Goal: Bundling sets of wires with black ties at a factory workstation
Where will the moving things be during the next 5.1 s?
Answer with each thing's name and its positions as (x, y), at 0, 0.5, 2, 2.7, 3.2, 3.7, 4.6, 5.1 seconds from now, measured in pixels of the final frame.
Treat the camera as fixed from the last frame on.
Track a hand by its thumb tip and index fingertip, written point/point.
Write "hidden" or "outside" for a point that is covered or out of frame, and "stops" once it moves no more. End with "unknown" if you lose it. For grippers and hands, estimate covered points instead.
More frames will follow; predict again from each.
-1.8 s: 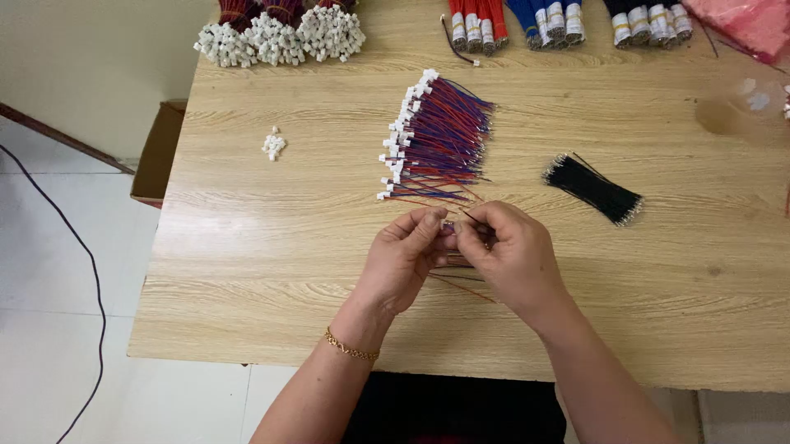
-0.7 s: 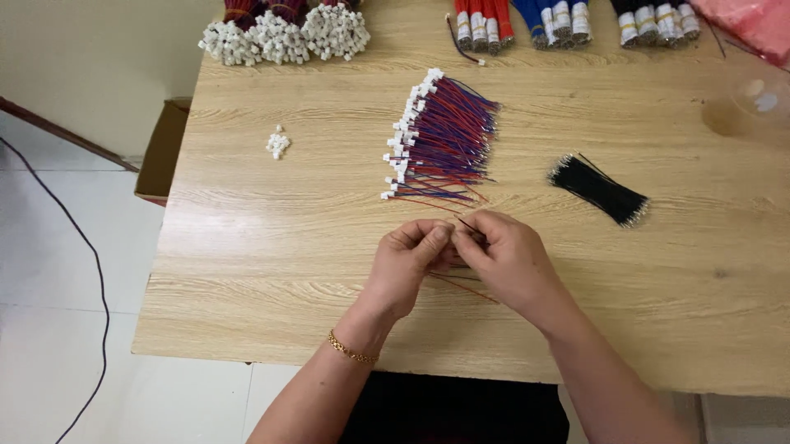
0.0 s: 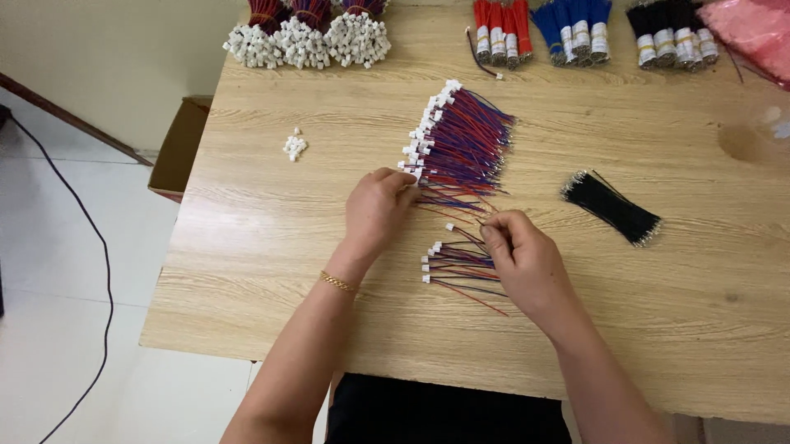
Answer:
small bunch of black wires: hidden hidden hidden hidden hidden (614, 194) (622, 172) (647, 167)
red and blue lead with white connector: (441, 211) (442, 207) (472, 237) (476, 242) (489, 249) hidden hidden hidden
left hand: (417, 192)/(415, 182) (415, 188)/(419, 177) (452, 230)/(460, 218) (461, 237)/(468, 224) (446, 245)/(453, 236) (524, 256)/(539, 242) (610, 268)/(603, 206) (611, 265)/(614, 203)
right hand: (487, 231)/(488, 228) (480, 233)/(482, 232) (478, 237)/(481, 240) (475, 238)/(479, 240) (577, 192)/(585, 184) (608, 196)/(616, 191) (623, 180)/(619, 173) (658, 172)/(637, 171)

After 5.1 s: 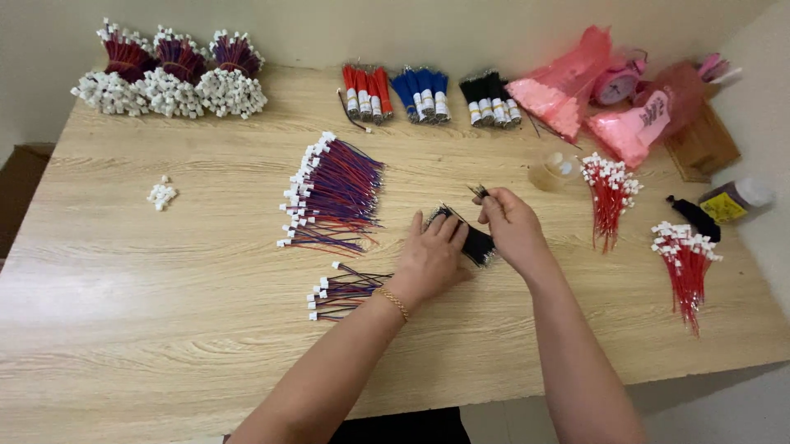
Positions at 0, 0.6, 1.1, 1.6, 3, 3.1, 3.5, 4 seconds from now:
small bunch of black wires: (483, 196) (422, 295) (436, 321) (387, 291) (386, 286) (387, 287) (378, 290) (371, 291)
red and blue lead with white connector: (317, 244) (317, 244) (318, 246) (287, 219) (363, 290) (363, 292) (355, 291) (351, 295)
left hand: (471, 277)/(467, 226) (404, 261)/(408, 235) (279, 246)/(276, 243) (263, 227)/(256, 216) (351, 284)/(357, 280) (350, 283)/(357, 279) (337, 290)/(345, 277) (332, 297)/(343, 283)
right hand: (490, 199)/(477, 199) (423, 303)/(414, 300) (435, 330)/(426, 327) (388, 299)/(380, 296) (368, 292)/(368, 289) (368, 291)/(369, 288) (362, 294)/(369, 293) (360, 295)/(365, 294)

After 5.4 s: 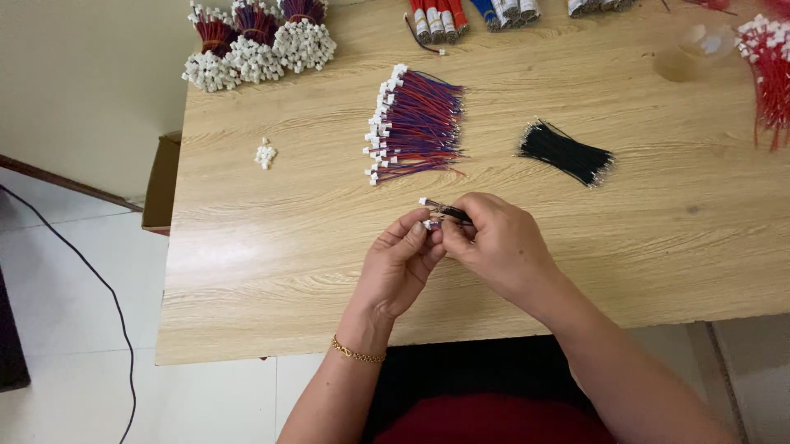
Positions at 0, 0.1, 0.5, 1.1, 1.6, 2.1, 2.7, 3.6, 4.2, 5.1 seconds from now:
small bunch of black wires: (456, 215) (456, 215) (455, 218) (480, 187) (496, 184) (486, 209) (490, 202) (463, 202) (454, 209) (458, 176)
red and blue lead with white connector: hidden hidden hidden (409, 173) (409, 173) (409, 173) (407, 166) (436, 214) (435, 219) hidden
left hand: (420, 227)/(427, 215) (420, 226)/(428, 214) (428, 228)/(433, 216) (415, 214)/(418, 207) (380, 186)/(371, 175) (382, 175)/(374, 174) (381, 172)/(372, 165) (419, 212)/(426, 201) (424, 218)/(432, 209) (373, 186)/(369, 181)
right hand: (445, 221)/(455, 224) (446, 222)/(455, 222) (446, 224)/(456, 226) (467, 185)/(461, 200) (498, 191)/(498, 196) (466, 216)/(468, 212) (475, 210)/(475, 207) (448, 213)/(454, 215) (439, 220)/(446, 218) (443, 179)/(439, 187)

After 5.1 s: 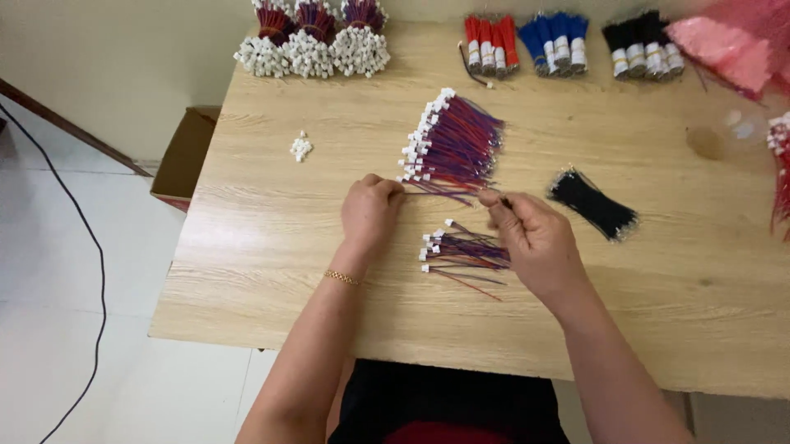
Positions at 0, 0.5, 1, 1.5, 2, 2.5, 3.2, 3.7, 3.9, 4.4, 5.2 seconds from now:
small bunch of black wires: (506, 205) (479, 217) (488, 227) (489, 226) (489, 224) (488, 229) (487, 229) (478, 229) (480, 229) (475, 230) (470, 210)
red and blue lead with white connector: (434, 192) (448, 188) (461, 226) (460, 230) (459, 225) (458, 229) (458, 230) (454, 232) (455, 232) (455, 236) hidden
left hand: (403, 198)/(400, 191) (417, 186)/(420, 180) (454, 224)/(456, 220) (451, 225)/(457, 223) (442, 220)/(450, 214) (439, 226)/(447, 221) (441, 227)/(449, 222) (438, 228)/(446, 223) (440, 229)/(447, 223) (446, 234)/(451, 227) (410, 178)/(410, 171)
right hand: (492, 204)/(483, 211) (474, 221)/(470, 224) (468, 228)/(467, 227) (468, 228)/(468, 224) (466, 225)/(465, 227) (469, 231)/(473, 232) (470, 232)/(475, 234) (465, 234)/(468, 232) (464, 232)/(470, 231) (463, 232)/(468, 235) (467, 219)/(466, 217)

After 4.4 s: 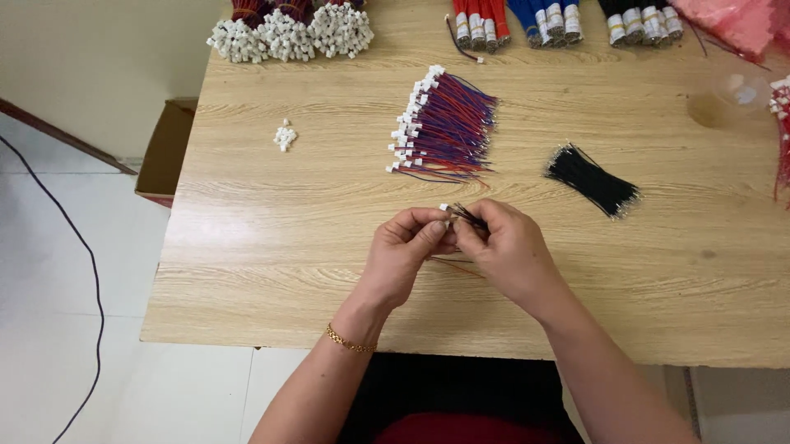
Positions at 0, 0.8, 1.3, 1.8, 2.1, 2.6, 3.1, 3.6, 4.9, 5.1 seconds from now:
small bunch of black wires: (472, 220) (465, 198) (469, 186) (470, 201) (473, 200) (492, 208) (493, 212) (500, 213) (477, 207) (484, 192)
red and blue lead with white connector: hidden (437, 181) (437, 181) (437, 181) (446, 182) (450, 189) (460, 215) (459, 217) hidden hidden
left hand: (441, 224)/(445, 216) (401, 166)/(400, 159) (413, 177)/(410, 174) (417, 175)/(410, 169) (416, 172)/(414, 168) (437, 192)/(438, 185) (450, 211)/(455, 207) (441, 200)/(451, 201) (404, 174)/(403, 166) (398, 175)/(394, 163)
right hand: (459, 222)/(464, 225) (462, 207)/(461, 205) (475, 194)/(468, 186) (470, 207)/(466, 202) (475, 208)/(470, 202) (471, 209)/(470, 206) (467, 219)/(466, 215) (470, 216)/(474, 213) (471, 215)/(471, 216) (478, 191)/(471, 199)

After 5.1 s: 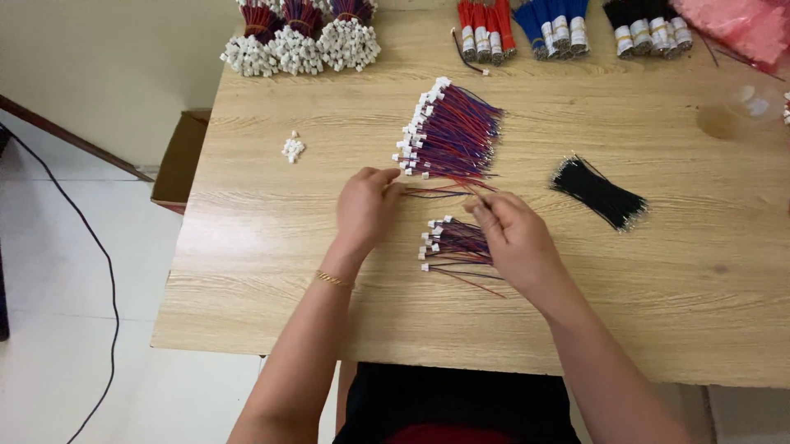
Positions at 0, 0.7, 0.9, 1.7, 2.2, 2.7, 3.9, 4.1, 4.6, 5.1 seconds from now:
small bunch of black wires: (483, 203) (476, 215) (474, 221) (488, 226) (486, 226) (487, 226) (486, 223) (481, 228) (477, 209) (491, 202)
red and blue lead with white connector: (434, 194) (442, 204) (447, 214) (459, 226) (458, 229) (461, 228) (461, 226) (460, 228) (458, 215) (453, 216)
left hand: (400, 185)/(397, 173) (440, 208)/(442, 196) (446, 219)/(449, 212) (442, 217)/(450, 210) (440, 220)/(450, 217) (446, 220)/(454, 216) (450, 220)/(456, 213) (449, 225)/(457, 220) (392, 198)/(389, 177) (379, 189)/(380, 182)
right hand: (476, 203)/(470, 210) (478, 217)/(472, 219) (476, 225)/(473, 219) (472, 227)/(477, 225) (471, 229)/(475, 225) (471, 228)/(476, 228) (469, 225)/(474, 227) (464, 231)/(468, 229) (469, 215)/(471, 222) (483, 209)/(481, 198)

